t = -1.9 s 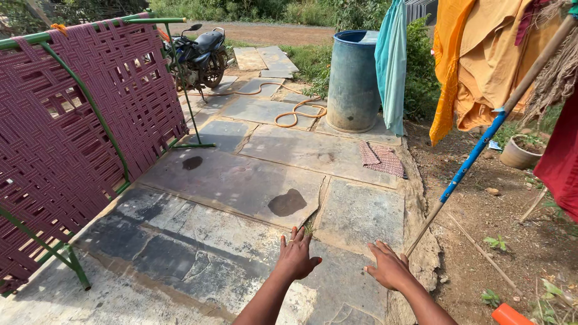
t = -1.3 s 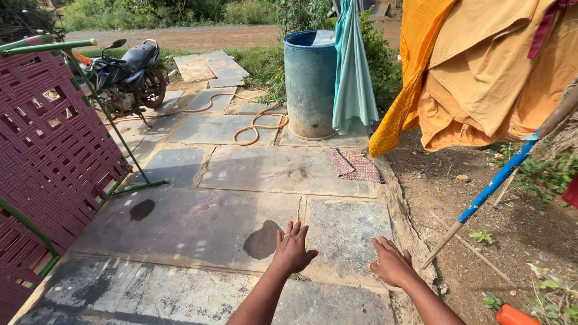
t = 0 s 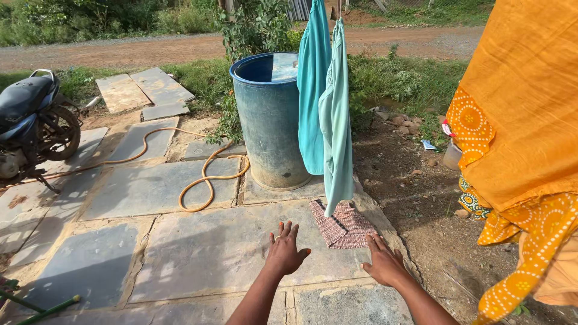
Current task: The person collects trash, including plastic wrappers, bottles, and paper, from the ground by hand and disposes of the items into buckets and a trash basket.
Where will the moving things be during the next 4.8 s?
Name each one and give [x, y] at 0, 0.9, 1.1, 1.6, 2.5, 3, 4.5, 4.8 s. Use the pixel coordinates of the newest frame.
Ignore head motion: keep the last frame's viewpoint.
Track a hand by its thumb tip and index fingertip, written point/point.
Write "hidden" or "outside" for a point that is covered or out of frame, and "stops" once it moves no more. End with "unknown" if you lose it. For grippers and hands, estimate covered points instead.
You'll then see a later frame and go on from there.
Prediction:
left hand: [309, 252]/[294, 224] [365, 163]/[358, 146] [382, 152]/[378, 137] [407, 152]/[407, 138] [428, 164]/[423, 149] [426, 151]/[423, 138] [436, 108]/[434, 97] [439, 101]/[435, 91]
right hand: [364, 266]/[370, 235] [392, 180]/[402, 163] [403, 172]/[414, 156] [415, 166]/[427, 153] [438, 189]/[448, 177] [453, 182]/[465, 172] [481, 139]/[489, 128] [480, 130]/[489, 121]

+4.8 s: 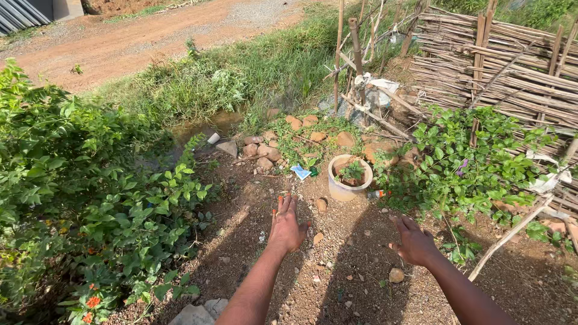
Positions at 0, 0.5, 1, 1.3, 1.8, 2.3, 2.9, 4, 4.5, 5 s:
blue and white plastic wrapper: [301, 172] [301, 172] [301, 172] [301, 172] [301, 172] [301, 172] [301, 172] [301, 172] [301, 172] [352, 182]
left hand: [307, 224]/[291, 196] [294, 170]/[281, 146] [278, 125]/[269, 108] [278, 103]/[269, 89] [267, 81]/[259, 69] [280, 75]/[276, 64] [293, 72]/[294, 62] [317, 103]/[320, 98] [334, 127]/[336, 123] [336, 144]/[339, 141]
right hand: [393, 245]/[398, 217] [360, 185]/[366, 161] [340, 144]/[345, 124] [331, 125]/[337, 111] [317, 104]/[323, 91] [322, 97]/[330, 86] [326, 99]/[334, 89] [326, 138]/[335, 136] [338, 157]/[343, 155] [344, 166]/[345, 166]

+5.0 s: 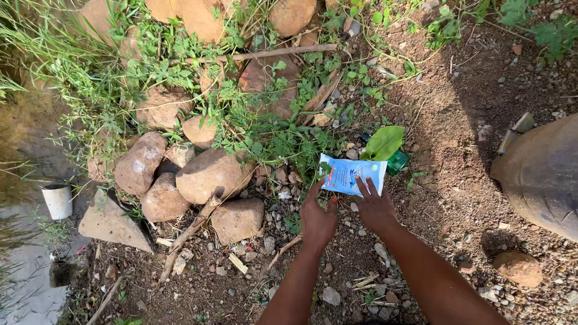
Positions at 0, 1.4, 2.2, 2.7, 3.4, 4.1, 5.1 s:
blue and white plastic wrapper: [353, 175] [306, 183] [288, 210] [338, 263] [350, 290] [343, 258] [417, 261]
small green bottle: [394, 161] [395, 162] [371, 189] [390, 285] hidden hidden hidden
left hand: [332, 201]/[321, 179] [307, 191]/[306, 186] [282, 225]/[279, 215] [343, 291]/[345, 277] outside/[364, 324] [366, 309]/[366, 294] [460, 308]/[457, 296]
right hand: [361, 205]/[354, 193] [397, 178]/[412, 154] [361, 205]/[378, 191] [377, 310]/[387, 287] outside outside outside

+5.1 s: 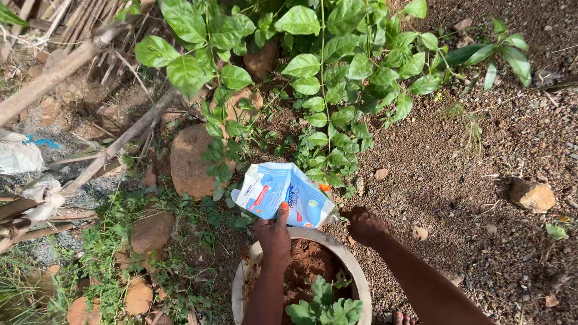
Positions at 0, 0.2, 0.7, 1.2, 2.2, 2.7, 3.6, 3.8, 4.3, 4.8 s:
blue and white plastic wrapper: [284, 195] [300, 175] [306, 176] [299, 194] [420, 283] outside outside outside outside outside
clear bottle with red cap and orange label: [327, 193] [334, 194] [354, 195] [373, 196] hidden hidden hidden hidden hidden hidden
left hand: [283, 205]/[282, 199] [299, 185]/[298, 181] [305, 186]/[303, 182] [300, 204]/[299, 199] [415, 306]/[421, 277] outside outside outside outside outside
right hand: [351, 224]/[343, 213] [345, 218]/[342, 204] [352, 220]/[345, 209] [375, 219]/[375, 204] outside outside outside outside outside outside

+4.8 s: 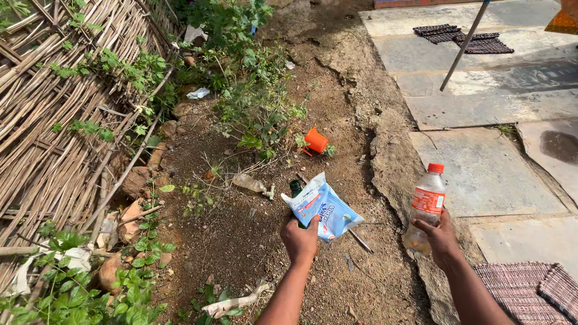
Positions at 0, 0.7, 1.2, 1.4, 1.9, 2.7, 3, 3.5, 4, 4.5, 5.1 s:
blue and white plastic wrapper: [323, 209] [328, 170] [310, 130] [306, 130] [289, 119] [247, 152] [239, 163] [234, 166] [240, 165] [241, 167] [238, 171]
small green bottle: [296, 190] [319, 150] [297, 108] [295, 108] [275, 101] [235, 146] [229, 160] [226, 167] [231, 168] [232, 170] [230, 173]
clear bottle with red cap and orange label: [425, 208] [378, 140] [299, 114] [277, 117] [259, 124] [223, 158] [217, 169] [214, 171] [221, 170] [221, 173] [219, 177]
dirty clear bottle without label: [248, 183] [248, 183] [248, 183] [248, 183] [248, 183] [248, 183] [248, 183] [248, 183] [248, 183] [251, 147] [242, 153]
cream and green plastic tap: [269, 192] [269, 192] [269, 192] [269, 192] [269, 192] [269, 192] [269, 192] [269, 192] [269, 192] [271, 158] [261, 156]
left hand: [316, 217]/[307, 215] [321, 174]/[311, 167] [305, 129]/[284, 114] [302, 131]/[280, 113] [285, 120]/[265, 113] [243, 156]/[232, 154] [237, 168]/[226, 164] [231, 174]/[222, 164] [236, 172]/[227, 164] [238, 174]/[228, 166] [233, 176]/[225, 171]
right hand: [414, 222]/[428, 206] [377, 154]/[387, 140] [320, 140]/[317, 121] [311, 136]/[303, 131] [300, 138]/[294, 137] [285, 158]/[282, 155] [284, 170]/[281, 167] [281, 176]/[277, 174] [273, 166]/[273, 162] [269, 164]/[273, 155] [261, 158]/[265, 158]

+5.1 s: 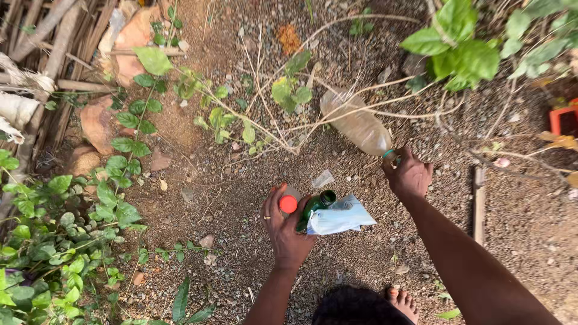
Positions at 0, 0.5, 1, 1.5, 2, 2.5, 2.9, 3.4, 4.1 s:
blue and white plastic wrapper: [340, 217] [362, 278] [381, 304] [386, 304] [379, 303] [367, 295] [377, 291] [397, 250] [546, 281]
small green bottle: [315, 208] [343, 256] [377, 280] [379, 277] [377, 282] [368, 269] [372, 266] [400, 219] [558, 247]
clear bottle with red cap and orange label: [288, 201] [302, 247] [320, 250] [314, 245] [312, 246] [307, 233] [311, 232] [325, 203] [498, 195]
dirty clear bottle without label: [356, 122] [326, 197] [343, 209] [338, 208] [346, 201] [337, 194] [341, 193] [375, 148] [530, 159]
cream and green plastic tap: [394, 158] [358, 205] [370, 239] [375, 243] [387, 227] [400, 209] [410, 204] [498, 226] hidden
left hand: [320, 216]/[308, 196] [339, 282]/[338, 257] [361, 300]/[366, 279] [350, 282]/[360, 279] [347, 281]/[344, 278] [351, 272]/[345, 270] [347, 278]/[352, 261] [372, 248]/[377, 211] [516, 264]/[555, 238]
right hand: [390, 156]/[395, 156] [359, 210]/[357, 192] [363, 237]/[358, 208] [366, 241]/[362, 212] [363, 236]/[361, 221] [352, 235]/[350, 214] [357, 233]/[355, 208] [444, 207]/[445, 190] [573, 237]/outside

